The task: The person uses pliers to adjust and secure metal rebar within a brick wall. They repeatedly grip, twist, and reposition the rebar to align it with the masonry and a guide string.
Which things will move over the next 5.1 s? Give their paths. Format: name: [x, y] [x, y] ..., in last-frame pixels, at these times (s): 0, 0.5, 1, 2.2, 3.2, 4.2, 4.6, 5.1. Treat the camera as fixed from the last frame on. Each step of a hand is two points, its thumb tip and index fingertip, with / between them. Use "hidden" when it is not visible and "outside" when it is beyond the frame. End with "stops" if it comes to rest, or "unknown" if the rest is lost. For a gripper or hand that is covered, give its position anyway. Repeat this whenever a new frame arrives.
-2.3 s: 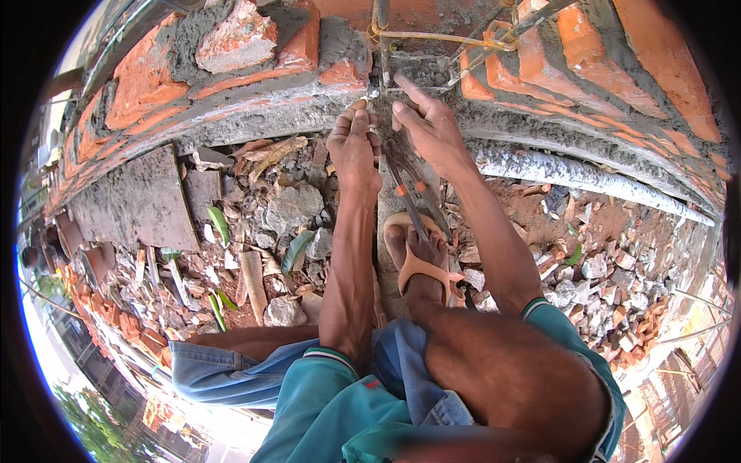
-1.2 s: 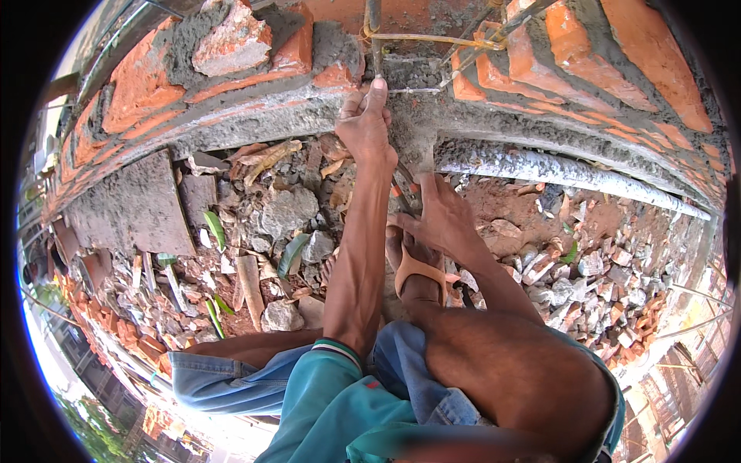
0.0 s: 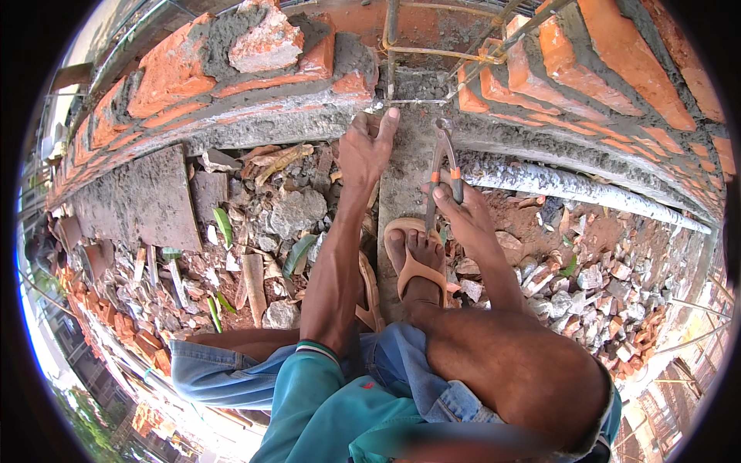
metal pincer pliers with orange bands: [445, 168] [407, 150] [422, 168] [447, 145] [468, 167] [675, 132] [684, 128] [510, 37]
left hand: [383, 119]/[376, 134] [391, 120]/[384, 132] [405, 142]/[398, 156] [398, 65]/[401, 80] [352, 189]/[329, 200] unknown
right hand: [436, 190]/[434, 176] [398, 164]/[396, 165] [409, 192]/[412, 192] [432, 185]/[427, 157] [460, 212]/[450, 145] [665, 202]/[628, 108] [666, 171]/[632, 168] [441, 44]/[443, 30]

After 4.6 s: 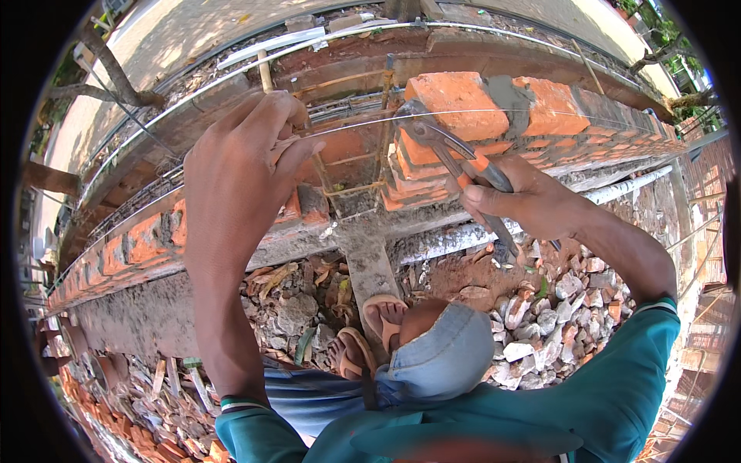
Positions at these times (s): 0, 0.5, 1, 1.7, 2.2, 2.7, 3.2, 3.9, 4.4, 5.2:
metal pincer pliers with orange bands: [465, 166] [372, 178] [354, 172] [350, 318] [351, 323] [348, 323] [354, 321] [354, 318] [355, 316] [360, 315]
left hand: [310, 137]/[292, 113] [278, 100]/[273, 89] [354, 111]/[347, 74] [355, 106]/[346, 94] [355, 114]/[348, 102] [394, 132]/[373, 119] [357, 125]/[340, 107] [351, 60]/[354, 56] [357, 54]/[341, 69] [342, 50]/[329, 42]
right hand: [462, 196]/[464, 201] [345, 195]/[345, 185] [334, 196]/[331, 175] [357, 328]/[358, 317] [361, 343]/[357, 321] [360, 339]/[360, 323] [364, 338]/[361, 320] [365, 336]/[360, 314] [365, 337]/[360, 312] [367, 331]/[366, 318]

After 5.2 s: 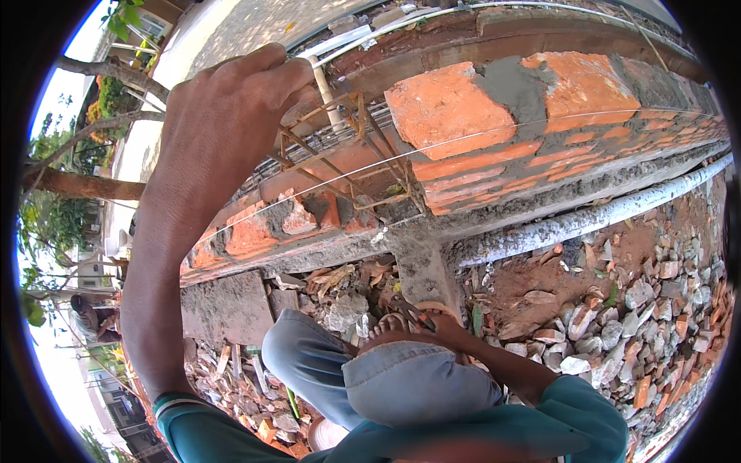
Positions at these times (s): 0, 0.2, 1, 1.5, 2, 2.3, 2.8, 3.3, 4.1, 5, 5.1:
metal pincer pliers with orange bands: [412, 317] [416, 310] [420, 307] [422, 308] [434, 315] [441, 278] [346, 282] [279, 224] [261, 221] [264, 224] [266, 225]
left hand: [300, 85]/[288, 79] [310, 104]/[286, 112] [333, 57]/[309, 61] [350, 79]/[314, 87] [165, 117]/[190, 116] [331, 291]/[329, 270] [263, 231]/[239, 214] [249, 267]/[246, 232] [218, 254]/[216, 251] [191, 254]/[218, 256] [206, 270]/[232, 270]
right hand: [416, 335]/[418, 320] [417, 331]/[420, 315] [420, 325]/[420, 315] [422, 325]/[423, 318] [433, 329]/[432, 321] [435, 311]/[438, 294] [335, 302]/[327, 272] [261, 269]/[266, 212] [237, 267]/[243, 204] [248, 226]/[235, 224] [265, 223]/[242, 238]

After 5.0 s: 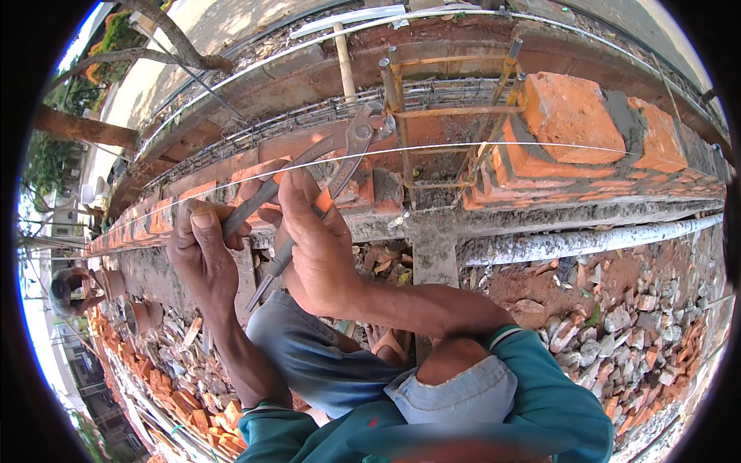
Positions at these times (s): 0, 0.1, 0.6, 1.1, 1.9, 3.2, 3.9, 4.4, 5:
metal pincer pliers with orange bands: [313, 183] [319, 185] [404, 201] [465, 228] [428, 304] [414, 284] [410, 293] stops
left hand: [196, 210]/[228, 216] [217, 235]/[246, 238] [415, 269]/[379, 230] [408, 307]/[409, 301] [392, 101]/[390, 84] [385, 89]/[391, 49] [382, 96]/[367, 85] [375, 98]/[402, 88] [322, 84]/[391, 95]
right hand: [292, 181]/[268, 176] [319, 181]/[277, 197] [399, 206]/[390, 235] [463, 220]/[437, 266] [425, 318]/[424, 314] [411, 302]/[406, 293] [413, 312]/[408, 300] stops

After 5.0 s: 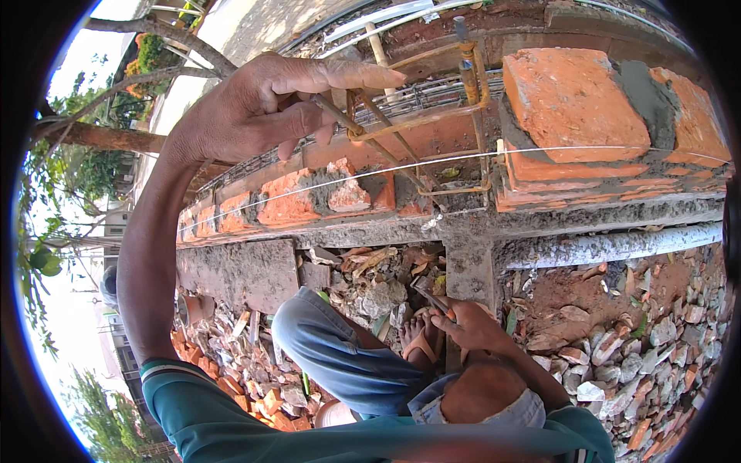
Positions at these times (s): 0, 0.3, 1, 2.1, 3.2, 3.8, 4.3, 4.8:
metal pincer pliers with orange bands: [435, 302] [431, 305] [441, 301] [383, 200] [532, 316] [548, 305] [617, 13] [535, 43]
left hand: [299, 110]/[365, 109] [314, 112]/[347, 98] [327, 130]/[328, 123] [341, 171]/[346, 156] [419, 232]/[429, 229] [426, 198]/[428, 191] [430, 143]/[407, 116] [402, 129]/[415, 147]
right hand: [433, 320]/[433, 308] [429, 321]/[427, 307] [437, 318]/[438, 308] [371, 223]/[379, 217] [526, 324]/[522, 328] [531, 322]/[534, 320] [654, 21]/outside [569, 54]/[524, 3]

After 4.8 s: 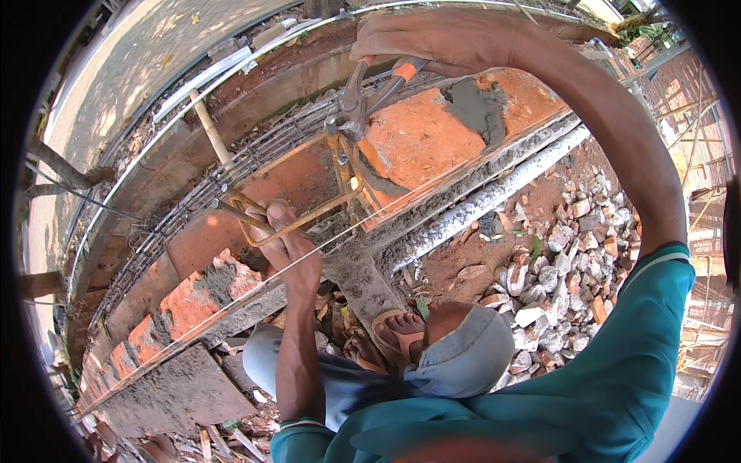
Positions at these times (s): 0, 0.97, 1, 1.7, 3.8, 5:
metal pincer pliers with orange bands: [370, 90] [392, 101] [394, 93] [332, 40] hidden [301, 67]
left hand: [269, 205]/[283, 215] [278, 200]/[288, 207] [279, 199]/[290, 207] [284, 192]/[290, 200] [270, 194]/[285, 212] [309, 186]/[304, 198]
right hand: [401, 90]/[359, 56] outside [465, 17]/[560, 29] outside outside [310, 43]/[259, 52]

